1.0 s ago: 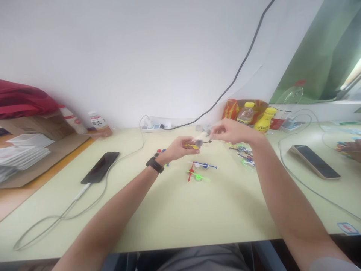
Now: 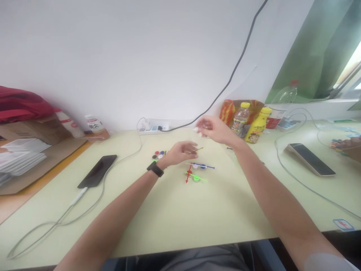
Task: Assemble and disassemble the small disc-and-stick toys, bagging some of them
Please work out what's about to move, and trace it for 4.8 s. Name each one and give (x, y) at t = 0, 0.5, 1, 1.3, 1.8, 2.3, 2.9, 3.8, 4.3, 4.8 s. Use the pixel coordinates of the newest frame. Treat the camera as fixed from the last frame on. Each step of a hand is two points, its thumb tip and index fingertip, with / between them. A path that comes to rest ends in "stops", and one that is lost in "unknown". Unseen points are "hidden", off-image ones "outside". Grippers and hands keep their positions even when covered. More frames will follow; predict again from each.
clear plastic zip bag: (193, 141) (189, 144) (190, 147) (189, 144) (192, 149) stops
white disc-and-stick toy: (195, 166) (195, 166) (195, 166) (197, 163) (201, 129) (200, 137) (191, 143) (187, 151) (187, 153) (188, 155)
blue disc-and-stick toy: (203, 166) (203, 166) (201, 169) (203, 168) (206, 166) (206, 166) (206, 166) (206, 166) (204, 147) (194, 141)
left hand: (198, 157)/(198, 148) (192, 156)/(188, 146) (196, 161)/(193, 150) (195, 157)/(194, 145) (201, 161)/(199, 155) (201, 162)/(200, 156) (201, 159)/(197, 155) (196, 154)/(193, 149) (197, 156)/(195, 153) (198, 158)/(196, 156)
right hand: (198, 130)/(198, 128) (206, 172)/(211, 166) (205, 173)/(208, 170) (204, 162)/(207, 163) (209, 124)/(206, 125) (205, 132)/(203, 132) (197, 133)/(193, 133) (207, 167)/(212, 163) (209, 149)/(212, 150) (199, 136)/(202, 141)

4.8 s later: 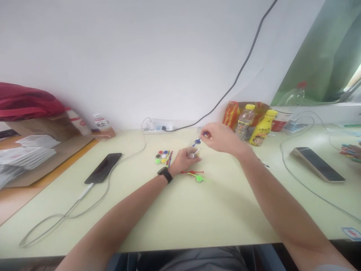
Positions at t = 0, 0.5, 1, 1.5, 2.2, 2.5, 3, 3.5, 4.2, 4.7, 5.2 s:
clear plastic zip bag: (195, 148) (195, 148) (195, 148) (199, 137) (196, 143) (194, 141) (194, 142) (204, 140) (196, 138) (193, 142) (186, 142)
yellow disc-and-stick toy: hidden hidden hidden hidden hidden (198, 153) (196, 151) (208, 146) (199, 149) (197, 154) hidden
black disc-and-stick toy: hidden hidden hidden (198, 143) (201, 152) (201, 148) (194, 149) (204, 143) (198, 144) (193, 148) hidden
blue disc-and-stick toy: (197, 142) (195, 150) (193, 151) (196, 136) (194, 147) (195, 144) (192, 148) (203, 141) (196, 141) (192, 146) (184, 143)
left hand: (201, 159)/(199, 156) (202, 158)/(197, 156) (201, 153)/(201, 150) (196, 141)/(194, 121) (190, 139)/(189, 139) (186, 137)/(186, 138) (186, 138)/(186, 140) (191, 135)/(193, 120) (189, 136)/(190, 127) (200, 157)/(200, 149) (196, 149)/(194, 143)
right hand: (203, 137)/(206, 142) (199, 140)/(202, 142) (201, 141)/(205, 144) (206, 130)/(204, 132) (203, 132)/(202, 135) (203, 133)/(202, 136) (203, 136)/(202, 138) (206, 132)/(204, 133) (203, 132)/(202, 134) (199, 130)/(197, 128) (201, 178)/(205, 171)

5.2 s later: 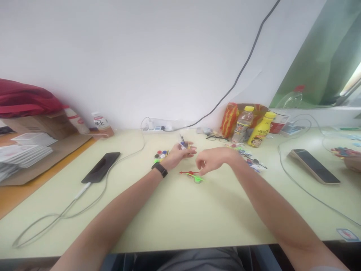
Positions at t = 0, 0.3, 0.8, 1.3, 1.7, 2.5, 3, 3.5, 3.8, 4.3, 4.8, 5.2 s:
clear plastic zip bag: (186, 142) (190, 145) (193, 149) (194, 148) (195, 149) (194, 151) (195, 153) (195, 153) (195, 152) (196, 152) stops
blue disc-and-stick toy: (183, 144) (188, 147) (191, 152) (192, 152) (193, 152) (192, 153) (193, 155) (193, 155) (193, 156) (193, 156) (193, 156) (192, 160)
green disc-and-stick toy: (197, 179) (198, 178) (208, 164) (213, 141) (201, 145) (199, 153) (200, 155) stops
red disc-and-stick toy: (191, 173) (191, 173) (201, 162) (217, 191) (217, 191) (215, 190) (201, 140) (196, 145) (197, 139) (200, 140) (196, 150) (199, 151)
left hand: (195, 149)/(193, 143) (199, 156)/(197, 151) (198, 159)/(197, 156) (196, 158)/(194, 156) (199, 159)/(197, 155) (201, 156)/(199, 150) (202, 160)/(201, 153) (203, 160)/(201, 155) (202, 160)/(201, 153) (203, 159)/(201, 154) (203, 160)/(201, 157) (201, 152)/(201, 149)
right hand: (200, 178)/(204, 172) (198, 191)/(206, 178) (212, 167)/(216, 168) (217, 138)/(228, 143) (204, 137)/(203, 137) (220, 196)/(216, 193) (204, 143)/(204, 144) (201, 146)/(198, 148) (201, 142)/(199, 144) (204, 143)/(202, 144) (200, 153)/(198, 151) (200, 145)/(196, 146)

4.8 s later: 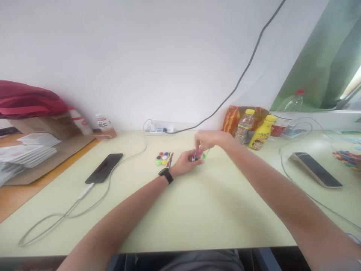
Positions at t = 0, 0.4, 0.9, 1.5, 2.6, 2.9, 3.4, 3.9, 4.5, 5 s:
clear plastic zip bag: (199, 154) (200, 152) (196, 165) (192, 173) (193, 175) (194, 174) (197, 177) (197, 179) (196, 182) (198, 184)
yellow disc-and-stick toy: hidden hidden (194, 176) (191, 183) (191, 182) (192, 183) (197, 189) (197, 188) (196, 193) (197, 195)
white disc-and-stick toy: hidden hidden (188, 171) (185, 175) (185, 176) (186, 176) (190, 181) (190, 180) (189, 185) (190, 186)
blue disc-and-stick toy: (195, 158) (194, 162) (193, 169) (190, 176) (190, 177) (192, 178) (196, 182) (196, 181) (194, 185) (195, 187)
green disc-and-stick toy: (205, 156) (204, 158) (205, 165) (200, 173) (201, 174) (201, 175) (206, 180) (206, 180) (205, 183) (207, 186)
red disc-and-stick toy: (198, 152) (201, 153) (199, 161) (193, 169) (193, 170) (194, 170) (197, 175) (197, 175) (195, 179) (197, 181)
left hand: (204, 162)/(202, 159) (203, 154)/(202, 151) (198, 157)/(196, 159) (189, 161)/(190, 166) (188, 161)/(186, 163) (188, 160)/(188, 161) (190, 161)/(191, 162) (186, 161)/(190, 162) (191, 164)/(192, 166) (195, 165)/(196, 168)
right hand: (202, 155)/(199, 153) (202, 147)/(198, 148) (200, 157)/(198, 155) (199, 162)/(199, 162) (202, 163)/(203, 162) (203, 164)/(204, 163) (203, 162)/(202, 161) (207, 163)/(205, 163) (203, 165)/(203, 164) (198, 165)/(198, 170)

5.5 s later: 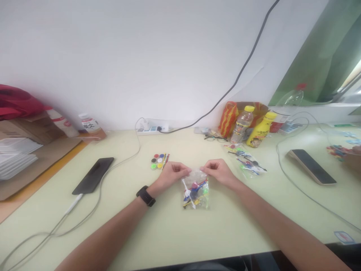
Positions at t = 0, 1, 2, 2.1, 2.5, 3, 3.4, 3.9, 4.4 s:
clear plastic zip bag: (195, 190) (196, 188) (194, 181) stops
yellow disc-and-stick toy: (195, 202) (196, 199) (193, 191) (193, 191) (195, 190) (193, 190) (192, 188) (194, 187) (194, 186)
white disc-and-stick toy: (187, 193) (188, 191) (187, 183) (186, 183) (188, 183) (187, 181) stops
blue disc-and-stick toy: (193, 194) (194, 191) (192, 184) (192, 184) (193, 183) (192, 181) stops
green disc-and-stick toy: (206, 191) (206, 188) (204, 181) (203, 181) (205, 181) (203, 180) stops
red disc-and-stick toy: (195, 186) (195, 184) (194, 177) (194, 177) (195, 176) (194, 175) stops
left hand: (191, 171)/(190, 174) (191, 172)/(191, 171) (188, 168)/(189, 163) (188, 168)/(188, 165) (188, 168)/(187, 167) (188, 169)/(188, 164) (189, 168)/(188, 167) stops
right hand: (200, 169)/(205, 174) (200, 170)/(199, 171) (201, 167)/(199, 163) (201, 167)/(200, 165) (203, 166)/(201, 165) (202, 167)/(200, 163) (201, 169)/(201, 167) (202, 168)/(200, 165) (204, 168)/(200, 170)

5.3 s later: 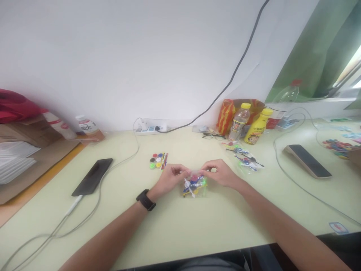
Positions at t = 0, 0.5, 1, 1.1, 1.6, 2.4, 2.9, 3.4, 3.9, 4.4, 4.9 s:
clear plastic zip bag: (195, 184) (198, 176) (212, 151) (213, 150) (219, 146) (223, 147) stops
white disc-and-stick toy: (188, 184) (192, 177) hidden hidden hidden hidden hidden hidden hidden hidden hidden
green disc-and-stick toy: (204, 182) (207, 173) hidden hidden hidden hidden hidden hidden hidden hidden hidden
red disc-and-stick toy: (195, 178) (198, 171) hidden hidden hidden hidden hidden hidden hidden hidden hidden
group of colored discs: (156, 160) (156, 160) (156, 160) (156, 160) (156, 160) (181, 167) (187, 177) (186, 174) (185, 170) (185, 169) (184, 167)
bunch of colored arrow sticks: (164, 160) (164, 160) (164, 160) (164, 160) (164, 160) (190, 171) (199, 188) (197, 171) stops
red arrow stick: hidden hidden hidden hidden hidden hidden (214, 193) (209, 186) (208, 182) (207, 178) (207, 178)
left hand: (191, 173)/(192, 176) (185, 165)/(187, 171) (188, 169)/(189, 170) (188, 169)/(189, 170) (186, 170)/(189, 169) (187, 176)/(194, 168) (186, 176)/(194, 168) (188, 177)/(194, 167) (190, 180)/(193, 166) (192, 182)/(195, 168) (188, 175)/(190, 163)
right hand: (199, 173)/(199, 177) (205, 163)/(204, 166) (209, 161)/(209, 166) (208, 161)/(209, 166) (211, 160)/(211, 153) (222, 158)/(214, 154) (201, 181)/(195, 169) (199, 175)/(194, 163) (202, 172)/(199, 175) (212, 163)/(208, 165) (208, 170)/(202, 171)

